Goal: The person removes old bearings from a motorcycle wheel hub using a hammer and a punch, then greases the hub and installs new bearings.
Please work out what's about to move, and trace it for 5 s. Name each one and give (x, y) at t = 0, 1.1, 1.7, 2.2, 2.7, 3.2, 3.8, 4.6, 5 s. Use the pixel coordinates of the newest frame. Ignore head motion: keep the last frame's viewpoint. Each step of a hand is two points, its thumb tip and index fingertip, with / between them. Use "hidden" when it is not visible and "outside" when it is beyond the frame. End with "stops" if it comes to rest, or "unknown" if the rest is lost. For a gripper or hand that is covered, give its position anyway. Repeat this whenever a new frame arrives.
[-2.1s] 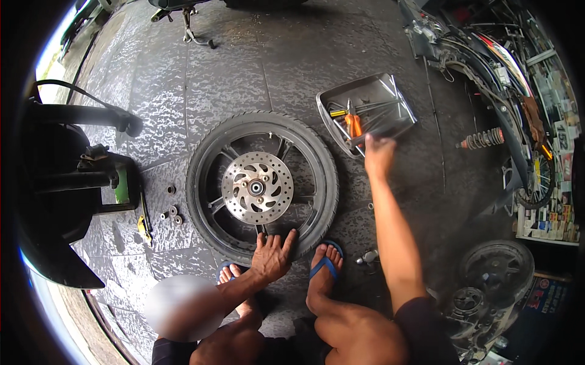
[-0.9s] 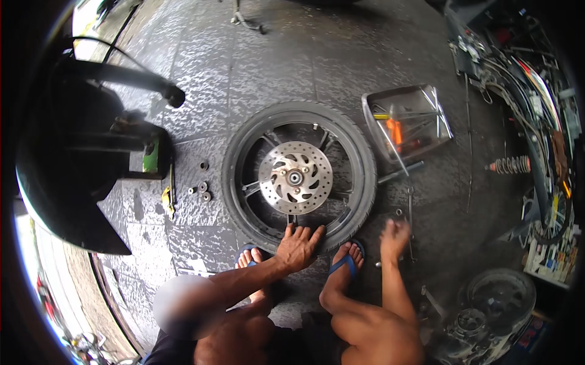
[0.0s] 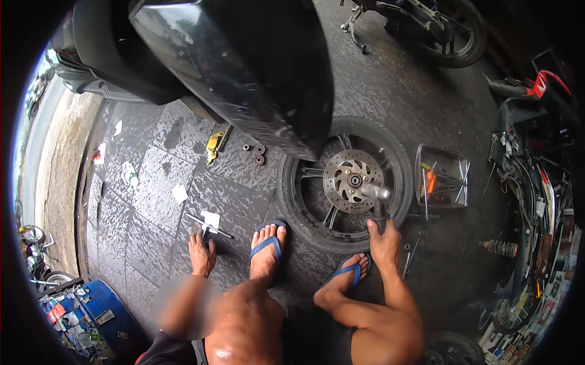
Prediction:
ball-peen hammer: (378, 203) (356, 195) (375, 177) (383, 182) (375, 200) (362, 199) (374, 203) (372, 186) (391, 189)
T-handle socket wrench: (208, 227) (211, 225) (190, 215) (201, 218) (245, 203) (259, 212) (250, 216) (268, 196) (313, 173)
left hand: (208, 240)/(198, 229) (210, 232)/(205, 231) (190, 222)/(182, 219) (206, 212)/(193, 205) (254, 201)/(253, 196) (271, 213)/(268, 208) (262, 211)/(260, 207) (282, 196)/(280, 191) (332, 179)/(328, 173)
right hand: (370, 221)/(380, 222) (362, 209)/(375, 209) (366, 192)/(377, 195) (368, 191)/(377, 192) (357, 207)/(370, 203) (359, 204)/(370, 206) (364, 202)/(374, 204) (359, 196)/(372, 198) (372, 198)/(382, 202)

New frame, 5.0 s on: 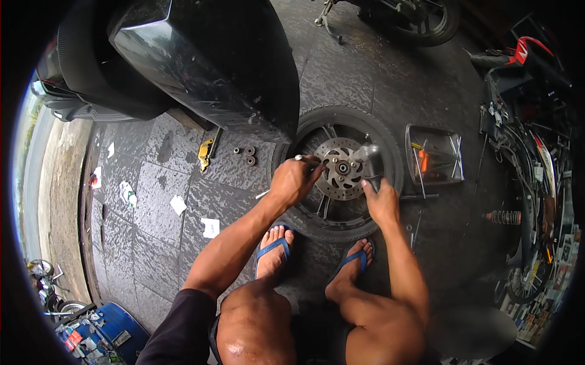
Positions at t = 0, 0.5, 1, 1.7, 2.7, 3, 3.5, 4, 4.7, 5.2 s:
ball-peen hammer: (371, 162) (421, 164) (387, 155) (439, 137) (399, 156) (442, 129) (404, 153) (411, 154) (445, 133) (424, 145)
T-handle socket wrench: (302, 164) (325, 161) (334, 161) (336, 160) (338, 158) (333, 161) (336, 159) (338, 162) (332, 162) (330, 158)
left hand: (323, 169)/(319, 163) (344, 167)/(337, 165) (349, 169)/(345, 166) (343, 164)/(337, 161) (349, 163)/(343, 159) (341, 168)/(337, 164) (344, 163)/(338, 163) (349, 166)/(341, 163) (341, 163)/(333, 162) (341, 166)/(335, 164)
right hand: (366, 182)/(377, 185) (409, 189)/(418, 178) (383, 180)/(398, 180) (420, 164)/(426, 170) (391, 180)/(402, 180) (419, 168)/(426, 164) (393, 185)/(404, 185) (398, 176)/(407, 179) (417, 175)/(423, 173) (412, 174)/(419, 175)

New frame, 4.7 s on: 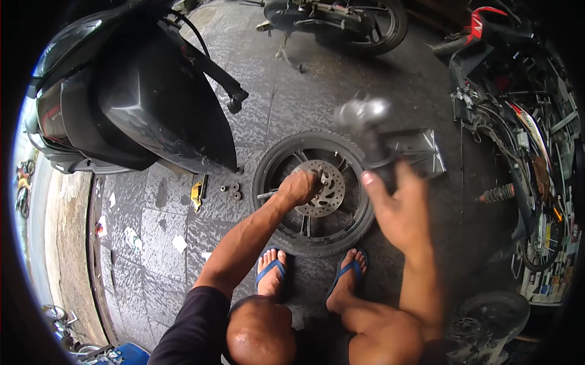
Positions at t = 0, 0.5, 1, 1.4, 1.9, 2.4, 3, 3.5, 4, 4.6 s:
motorcycle wheel with brake disc: (315, 192) (315, 192) (315, 192) (315, 192) (315, 192) (316, 191) (299, 178) (309, 191) (315, 193) (314, 192)
ball-peen hammer: (370, 133) (363, 149) (360, 195) (382, 281) stops
grey metal pipe: (410, 195) (410, 195) (410, 195) (410, 195) (410, 195) (410, 195) (387, 177) (399, 199) (400, 204) (400, 204)
T-handle socket wrench: (304, 183) (302, 180) (286, 188) (208, 256) (226, 249) stops
left hand: (316, 183)/(310, 184) (316, 186)/(312, 185) (299, 185)/(296, 182) (213, 248)/(210, 243) (235, 237)/(225, 230) (265, 202)/(251, 208) (234, 189)/(245, 192) (257, 217)/(267, 224) (269, 228)/(262, 247) (212, 208)/(211, 211)
right hand: (363, 177)/(373, 174) (365, 178)/(377, 177) (359, 217)/(368, 215) (384, 293)/(395, 292) (386, 261)/(395, 260) (377, 214)/(383, 222) (370, 210)/(381, 205) (383, 229)/(390, 219) (391, 243)/(400, 235) (399, 245)/(408, 238)

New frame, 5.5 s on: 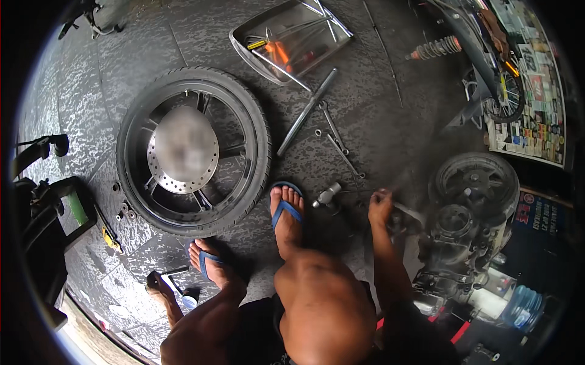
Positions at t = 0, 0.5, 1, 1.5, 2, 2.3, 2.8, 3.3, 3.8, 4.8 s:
ball-peen hammer: (329, 198) (329, 198) (329, 198) (329, 198) (329, 198) (329, 198) (329, 198) (339, 196) (311, 169) (173, 140)
T-handle socket wrench: (170, 276) (170, 276) (170, 276) (170, 276) (170, 276) (170, 276) (170, 276) (170, 276) (151, 218) (160, 175)
thin steel punch rod: (367, 191) (328, 171) (240, 130) (211, 137) (170, 151) (182, 155) (189, 150) hidden hidden hidden
left hand: (154, 271)/(155, 271) (151, 240)/(150, 239) (148, 231)/(148, 229) (147, 237)/(148, 235) (149, 237)/(149, 235) (148, 238)/(149, 237) (153, 247)/(154, 246) (178, 283)/(174, 283) (163, 213)/(171, 216) (177, 158)/(183, 167)
right hand: (373, 195)/(383, 190) (377, 186)/(383, 187) (247, 125)/(252, 96) (212, 139)/(209, 113) (172, 150)/(156, 135) (187, 155)/(168, 142) (195, 154)/(177, 132) (348, 218)/(354, 207) (314, 201)/(319, 195) (205, 178)/(227, 153)

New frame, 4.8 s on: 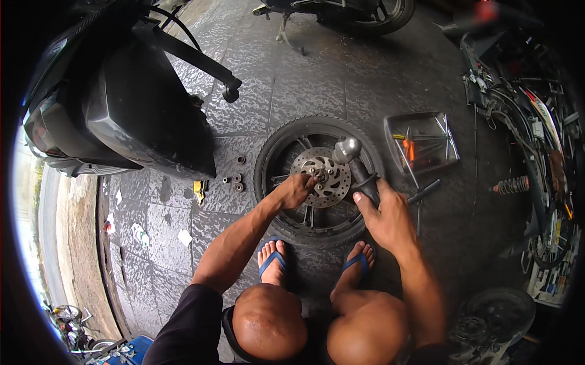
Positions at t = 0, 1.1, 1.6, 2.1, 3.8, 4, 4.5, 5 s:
ball-peen hammer: (356, 164) hidden hidden hidden (337, 183) (322, 181) (327, 168) (324, 175)
T-handle socket wrench: (308, 178) (229, 233) (230, 239) stops
dark ring-shaped bearing seal: (241, 159) (241, 159) (236, 165) (294, 176) (320, 178) stops
left hand: (317, 177)/(311, 186) (232, 227)/(227, 223) (237, 164)/(228, 161) (296, 188)/(289, 171) (275, 199)/(264, 186) (266, 205)/(250, 192) (266, 202)/(247, 194) (271, 202)/(253, 189)
right hand: (360, 195)/(373, 191) (356, 256)/(368, 251) (372, 235)/(385, 222) (344, 173)/(356, 153) (339, 212)/(350, 207) (330, 203)/(342, 201) (334, 196)/(344, 191) (333, 195)/(344, 193)

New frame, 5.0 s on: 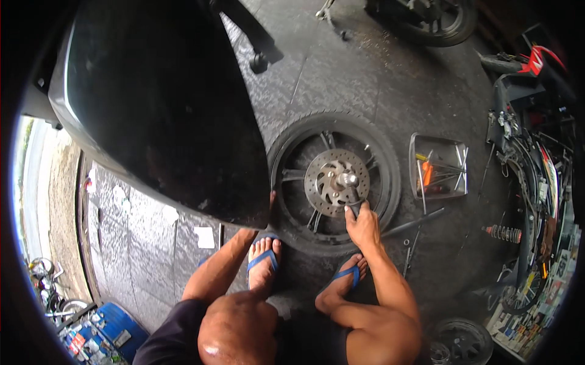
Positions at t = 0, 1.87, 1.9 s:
ball-peen hammer: (351, 190) (426, 280) (427, 281)
left hand: (277, 195)/(259, 177) (226, 161)/(222, 157) (228, 159)/(224, 157)
right hand: (347, 206)/(358, 205) (422, 284)/(434, 285) (421, 284)/(434, 284)

